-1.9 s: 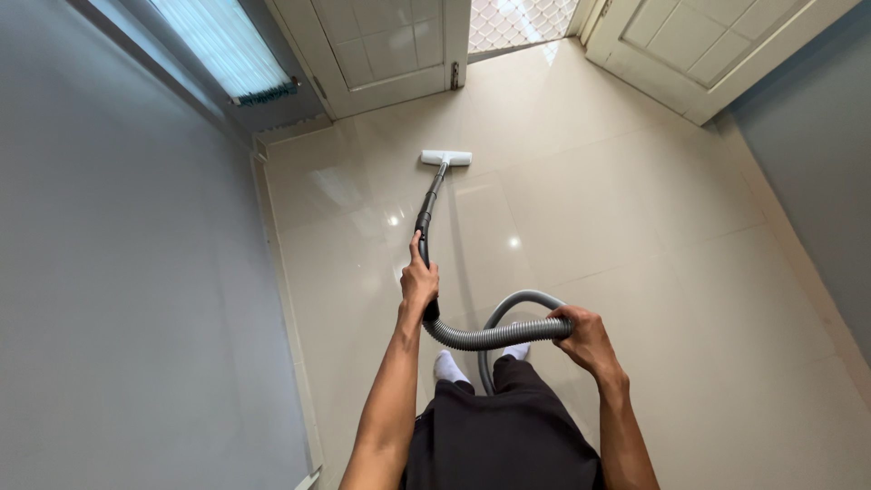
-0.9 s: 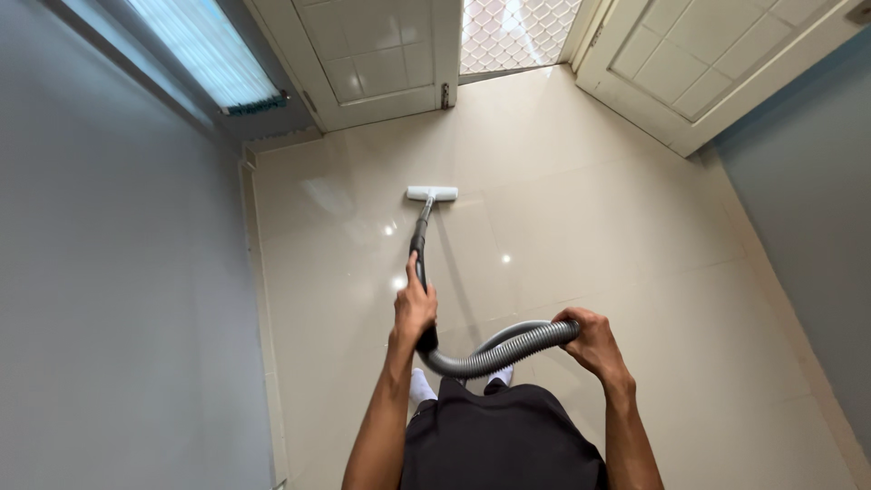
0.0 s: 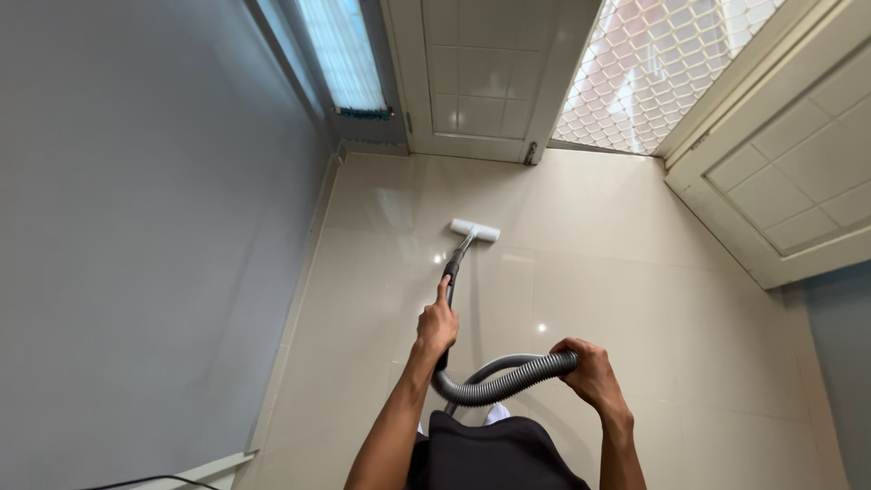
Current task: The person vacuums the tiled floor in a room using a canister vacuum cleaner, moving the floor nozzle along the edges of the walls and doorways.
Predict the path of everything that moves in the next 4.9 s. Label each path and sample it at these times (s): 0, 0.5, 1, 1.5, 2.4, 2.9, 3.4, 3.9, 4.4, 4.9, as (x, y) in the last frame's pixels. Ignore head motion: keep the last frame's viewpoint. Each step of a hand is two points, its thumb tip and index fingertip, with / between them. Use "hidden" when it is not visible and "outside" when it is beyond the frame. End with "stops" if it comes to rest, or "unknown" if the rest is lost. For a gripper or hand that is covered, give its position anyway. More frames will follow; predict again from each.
vacuum wand with white floor nozzle: (452, 265) (447, 280) (437, 269) (422, 251) (373, 258) (393, 197) (414, 178) (432, 167) (434, 145) (467, 145)
gray ribbed vacuum hose: (509, 384) (517, 392) (512, 383) (481, 371) (433, 388) (444, 310) (459, 291) (459, 281) (436, 271) (426, 265)
left hand: (452, 311)/(441, 276) (453, 321)/(438, 286) (443, 313)/(429, 278) (427, 294)/(415, 260) (379, 312)/(365, 273) (398, 238)/(384, 207) (429, 202)/(404, 168) (443, 202)/(450, 211) (454, 250)/(459, 251) (416, 286)/(414, 284)
right hand: (557, 370)/(553, 353) (559, 370)/(560, 351) (563, 365)/(557, 350) (528, 370)/(532, 353) (484, 375)/(484, 361) (496, 315)/(492, 298) (493, 313)/(485, 288) (437, 210)/(440, 212) (443, 192)/(449, 194) (487, 188)/(490, 188)

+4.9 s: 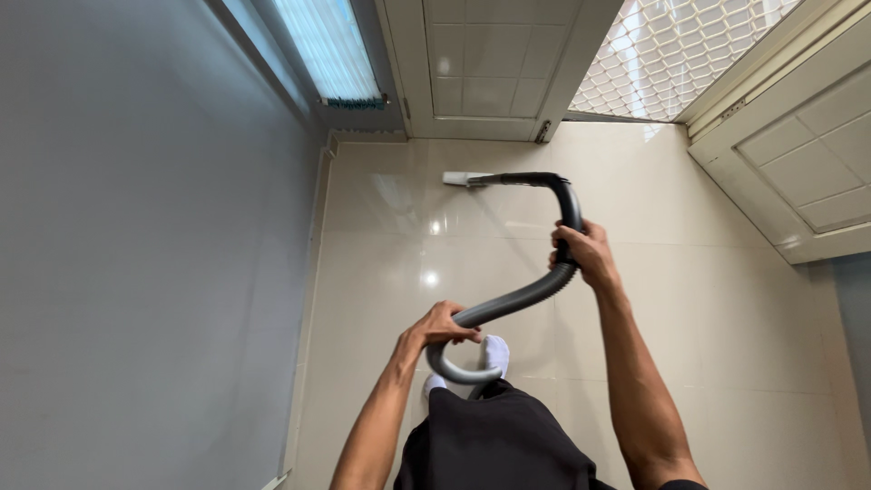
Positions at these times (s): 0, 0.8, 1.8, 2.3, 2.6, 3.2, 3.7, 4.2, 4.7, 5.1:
vacuum wand with white floor nozzle: (531, 178) (560, 236) (540, 286) (570, 311) (586, 322) (610, 334) (620, 311) (615, 254) (612, 216) (601, 235)
gray ribbed vacuum hose: (487, 310) (465, 352) (481, 427) (494, 441) (503, 443) (527, 450) (552, 441) (554, 386) (545, 338) (526, 360)
left hand: (480, 339)/(474, 331) (424, 367)/(394, 366) (435, 384)/(412, 398) (452, 383)/(432, 395) (464, 377)/(449, 387) (489, 383)/(472, 391) (513, 370)/(495, 379) (516, 338)/(499, 353) (513, 292)/(498, 305) (502, 286)/(486, 297)
right hand: (559, 229)/(559, 226) (565, 295)/(593, 273) (552, 368)/(561, 315) (582, 393)/(599, 339) (595, 399)/(617, 350) (620, 407)/(637, 359) (637, 387)/(651, 339) (626, 321)/(638, 277) (616, 281)/(632, 239) (609, 314)/(626, 266)

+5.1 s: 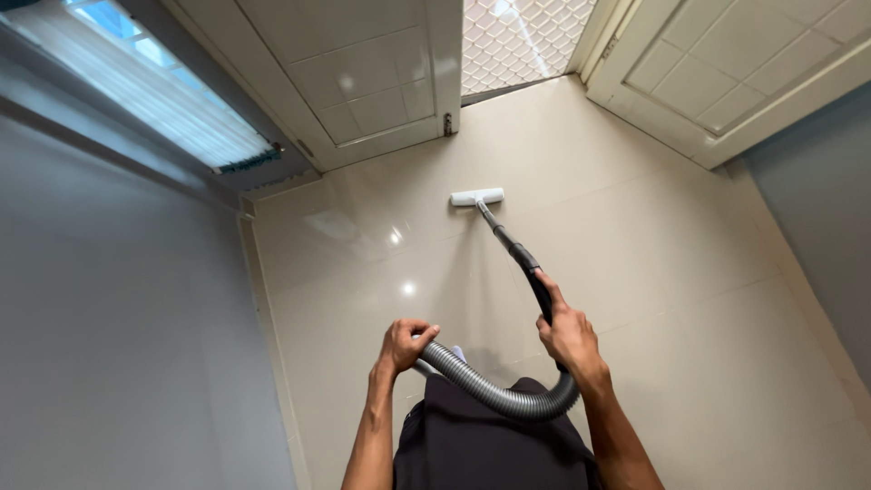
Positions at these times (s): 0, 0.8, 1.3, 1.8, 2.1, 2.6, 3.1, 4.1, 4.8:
vacuum wand with white floor nozzle: (512, 245) (541, 282) (565, 313) (574, 321) (602, 344) (615, 353) (629, 362) (664, 429) outside
gray ribbed vacuum hose: (483, 391) (504, 422) (522, 447) (534, 453) (538, 477) (532, 463) (527, 445) (528, 484) outside
left hand: (437, 327)/(428, 340) (476, 345)/(463, 354) (491, 380)/(476, 390) (508, 392)/(491, 399) (520, 393)/(502, 400) (530, 389)/(507, 392) (535, 380)/(510, 382) (555, 406)/(527, 407) (582, 449)/(553, 452)
right hand: (545, 320)/(544, 268) (568, 364)/(574, 312) (583, 391)/(590, 341) (586, 396)/(595, 349) (612, 437)/(626, 384) (600, 427)/(629, 392) (601, 430)/(639, 400) outside/(670, 484) outside

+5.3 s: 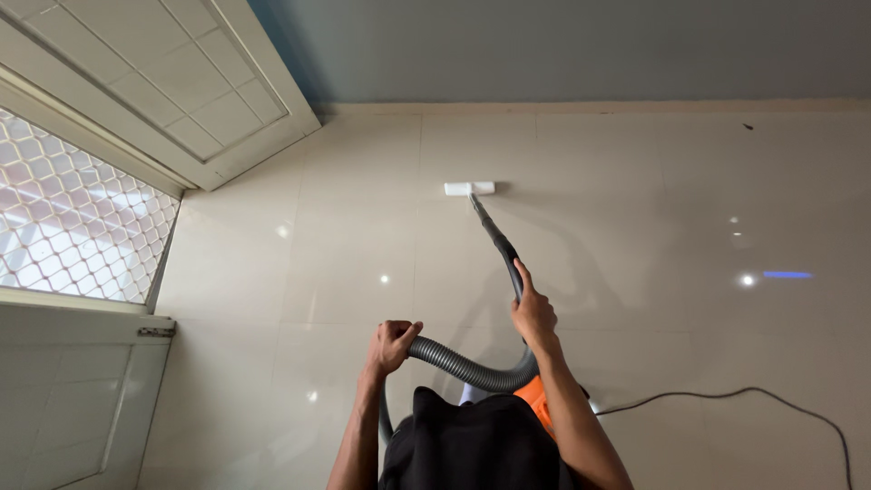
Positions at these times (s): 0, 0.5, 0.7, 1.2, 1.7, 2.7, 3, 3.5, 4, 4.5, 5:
vacuum wand with white floor nozzle: (499, 240) (495, 207) (488, 202) (482, 179) (479, 183) (497, 172) (510, 166) (524, 170) (520, 179) (525, 181) (521, 188)
gray ribbed vacuum hose: (468, 370) (455, 335) (443, 325) (432, 300) (429, 302) (453, 286) (457, 264) (469, 279) (467, 296) (470, 304) (462, 309)
left hand: (419, 324)/(409, 346) (411, 292)/(402, 312) (401, 281)/(396, 302) (396, 266)/(388, 288) (393, 262)/(385, 280) (419, 279)/(412, 258) (413, 242)/(416, 230) (426, 259)/(431, 251) (423, 279)/(428, 273) (426, 287)/(432, 278) (416, 294)/(421, 288)
right hand: (517, 303)/(524, 262) (506, 268)/(516, 228) (503, 261)/(512, 220) (493, 239)/(504, 200) (487, 245)/(498, 207) (515, 236)/(525, 190) (522, 226)/(533, 183) (535, 235)/(549, 192) (529, 243)/(541, 200) (528, 256)/(552, 208) (521, 256)/(535, 214)

